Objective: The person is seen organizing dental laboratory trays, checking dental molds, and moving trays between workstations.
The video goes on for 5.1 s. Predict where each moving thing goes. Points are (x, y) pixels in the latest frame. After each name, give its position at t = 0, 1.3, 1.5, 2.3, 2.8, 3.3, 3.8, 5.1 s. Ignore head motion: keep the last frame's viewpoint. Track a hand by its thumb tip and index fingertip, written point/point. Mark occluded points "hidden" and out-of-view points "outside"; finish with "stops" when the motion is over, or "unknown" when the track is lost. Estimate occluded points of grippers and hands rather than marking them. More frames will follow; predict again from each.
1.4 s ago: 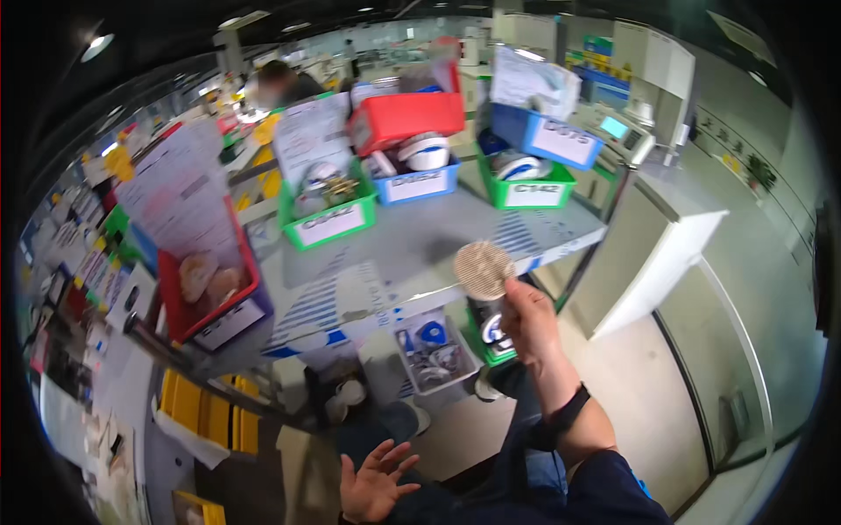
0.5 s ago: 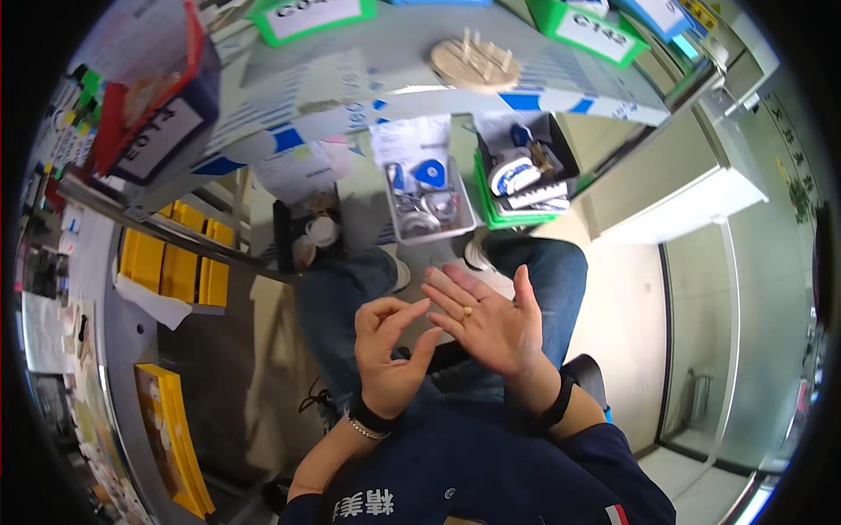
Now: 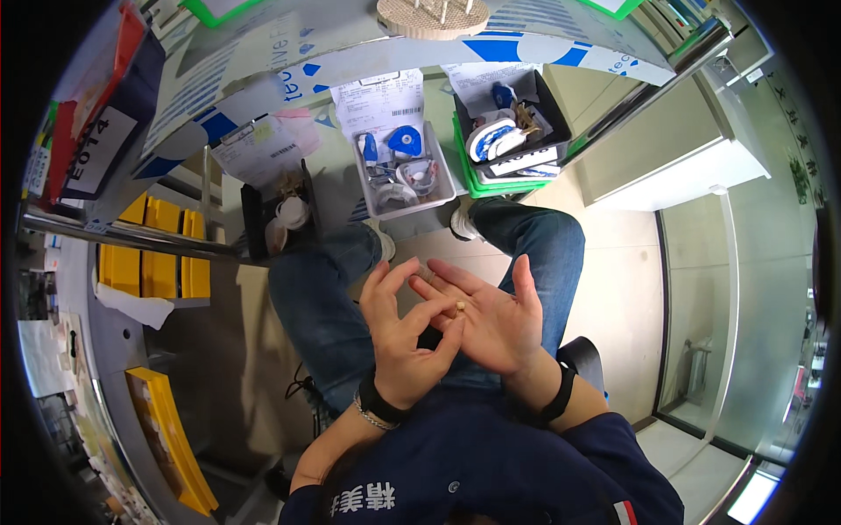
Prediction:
small dental crown: (460, 306) (449, 314) (448, 313) (448, 314) (435, 304) hidden hidden hidden
black tray with blue-and-white dental models: (510, 121) (510, 121) (510, 121) (510, 121) (510, 121) (510, 121) (510, 121) (569, 131)
left hand: (450, 323)/(450, 301) (439, 324)/(446, 306) (440, 324)/(445, 307) (443, 325)/(444, 308) (437, 315)/(436, 298) (425, 310)/(425, 292) (405, 290)/(407, 291) (399, 296)/(401, 298)
right hand: (526, 253)/(430, 262) (463, 303)/(442, 315) (463, 302)/(438, 314) (462, 309)/(451, 316) (455, 336)/(440, 302) (441, 336)/(420, 300) (432, 333)/(428, 311) (628, 151)/(615, 159)

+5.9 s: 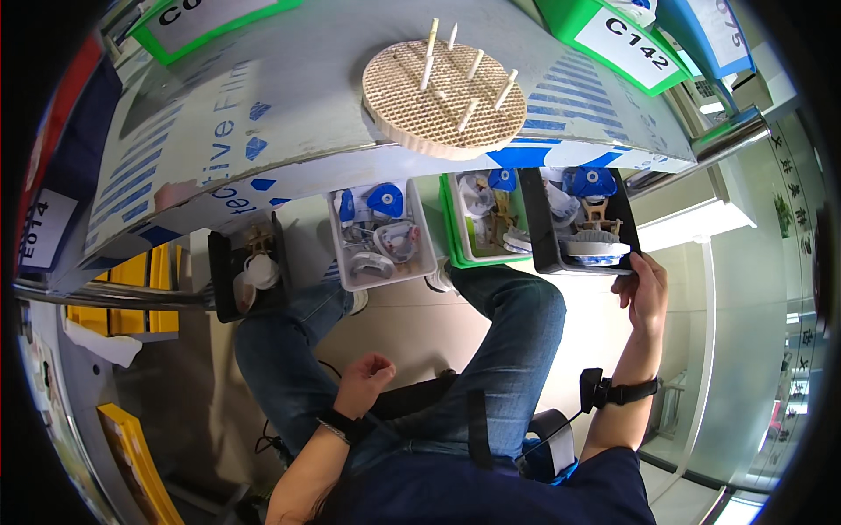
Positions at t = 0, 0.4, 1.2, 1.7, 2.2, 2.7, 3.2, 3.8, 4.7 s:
black tray with blue-and-white dental models: (578, 219) (540, 206) (511, 200) (505, 198) (506, 201) (506, 201) (506, 201) (506, 201) hidden
black tray with round white dental models: (251, 269) (251, 269) (251, 269) (251, 269) (251, 269) (255, 263) (317, 264) (378, 221) hidden
white tray with dental models: (381, 236) (381, 236) (381, 236) (381, 236) (381, 236) (383, 230) (393, 236) (372, 269) hidden
left hand: (391, 371)/(392, 369) (379, 359)/(379, 359) (450, 184)/(454, 190) (372, 254)/(367, 241) (324, 278)/(319, 262) (229, 298)/(226, 295) (264, 300)/(271, 292) (338, 225)/(298, 228) (385, 113)/(366, 106)
right hand: (636, 253)/(620, 260) (595, 217)/(581, 227) (569, 197)/(539, 191) (566, 198)/(538, 190) (477, 295)/(467, 295) (430, 260)/(433, 262) (411, 282)/(421, 282) (649, 274)/(634, 261) (548, 127)/(545, 115)

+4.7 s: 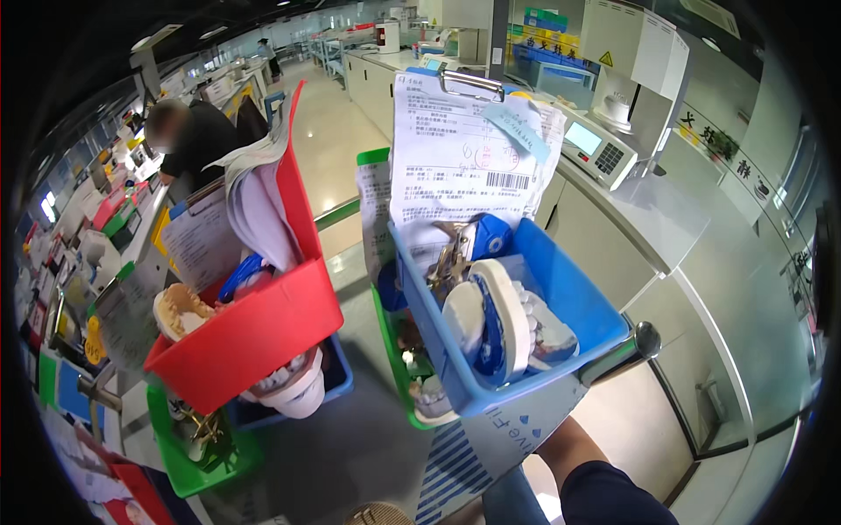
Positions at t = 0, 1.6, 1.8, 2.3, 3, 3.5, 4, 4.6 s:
black tray with blue-and-white dental models: hidden (690, 370) (678, 330) (603, 218) (439, 122) (394, 84) (379, 69) (354, 56)
black tray with round white dental models: hidden (618, 439) (612, 377) (519, 242) (378, 151) (347, 107) (329, 82) (315, 68)
left hand: (348, 396)/(331, 384) (602, 388)/(585, 384) (585, 314)/(571, 312) (485, 185)/(477, 196) (343, 128)/(340, 131) (320, 97)/(316, 102) (312, 75)/(310, 79) (301, 61)/(300, 66)
right hand: (469, 379)/(467, 355) (687, 320)/(678, 311) (675, 273)/(666, 263) (605, 177)/(601, 174) (450, 96)/(449, 93) (403, 65)/(405, 65) (390, 54)/(394, 54) (365, 44)/(366, 44)

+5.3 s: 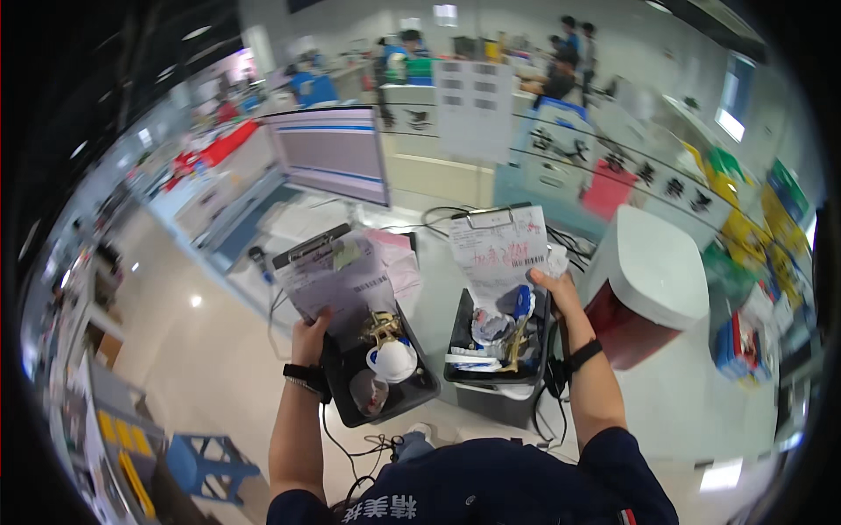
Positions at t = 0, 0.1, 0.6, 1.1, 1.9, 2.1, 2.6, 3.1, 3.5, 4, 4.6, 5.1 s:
black tray with round white dental models: (378, 367) (398, 336) (433, 319) (432, 306) hidden hidden hidden hidden hidden hidden hidden hidden
green tray with nested white tray: (499, 390) (496, 383) (486, 379) (488, 374) hidden hidden hidden hidden hidden hidden hidden hidden
left hand: (327, 309)/(327, 311) (368, 280)/(369, 281) (435, 256)/(439, 253) (353, 317)/(365, 296) (728, 517)/(735, 509) unknown
right hand: (533, 272)/(531, 260) (539, 271)/(539, 260) (551, 278)/(565, 297) outside/(635, 517) unknown

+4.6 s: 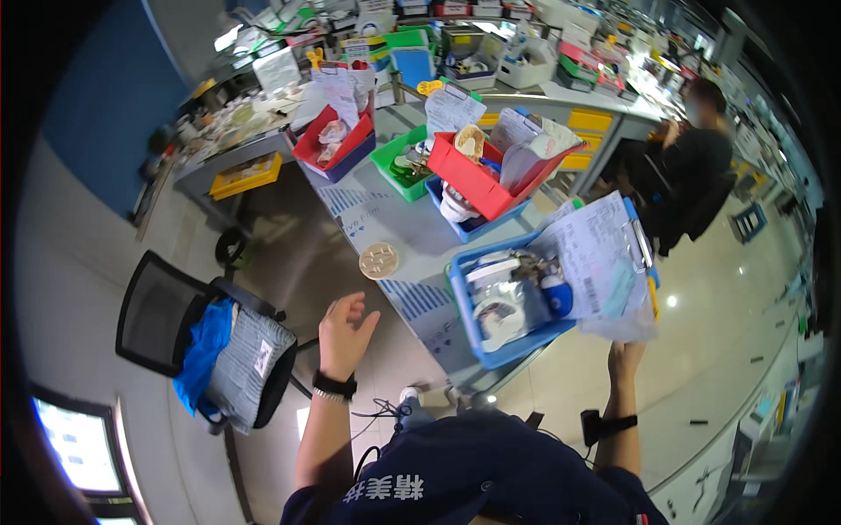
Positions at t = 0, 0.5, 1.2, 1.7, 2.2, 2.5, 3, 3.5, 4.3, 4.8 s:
round honeycomb firing tray with pins: (380, 260) (392, 262) (376, 220) hidden hidden hidden (362, 219) stops
small beige firing block with dental crowns: (686, 524) (686, 524) (686, 524) (686, 524) outside outside outside (641, 500) (431, 287) (416, 269)
left hand: (375, 315)/(361, 296) (402, 281)/(386, 245) (379, 229)/(377, 206) (368, 221)/(365, 211) (406, 270)/(399, 249) (451, 299)/(449, 274) (453, 284)/(456, 259) (420, 274)/(424, 256) (336, 282)/(340, 269) (374, 262)/(381, 255)
right hand: (620, 323)/(628, 310) (491, 395)/(497, 381) (524, 394)/(528, 378) (538, 499)/(557, 511) outside outside outside (628, 506)/(643, 506) (424, 301)/(437, 287) (420, 287)/(443, 269)

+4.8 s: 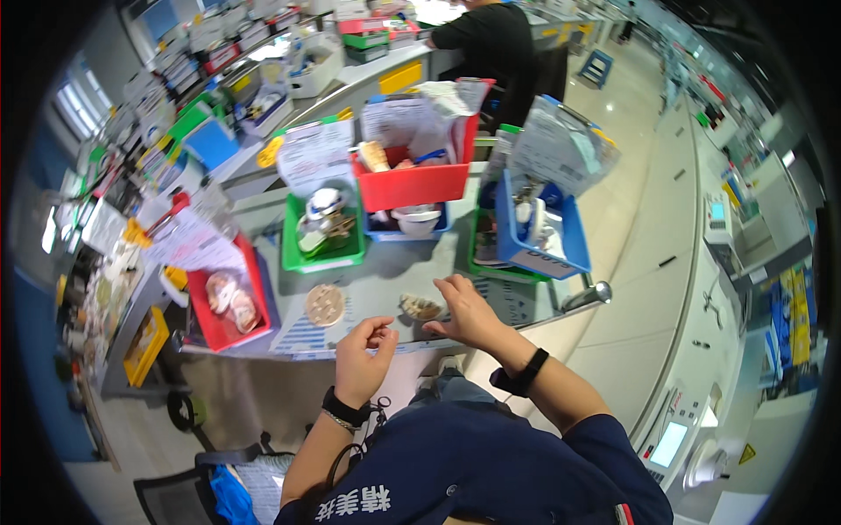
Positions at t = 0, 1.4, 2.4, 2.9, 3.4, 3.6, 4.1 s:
blue tray labeled D075 with paperwork: (541, 230) (347, 334) (323, 362) (329, 356) stops
left hand: (393, 334)/(390, 323) (311, 402)/(312, 379) (303, 414)/(305, 395) (308, 406)/(308, 388) (308, 403)/(309, 385) stops
right hand: (436, 318)/(442, 288) (469, 291)/(462, 273) (416, 315)/(419, 306) (413, 309)/(418, 307) stops

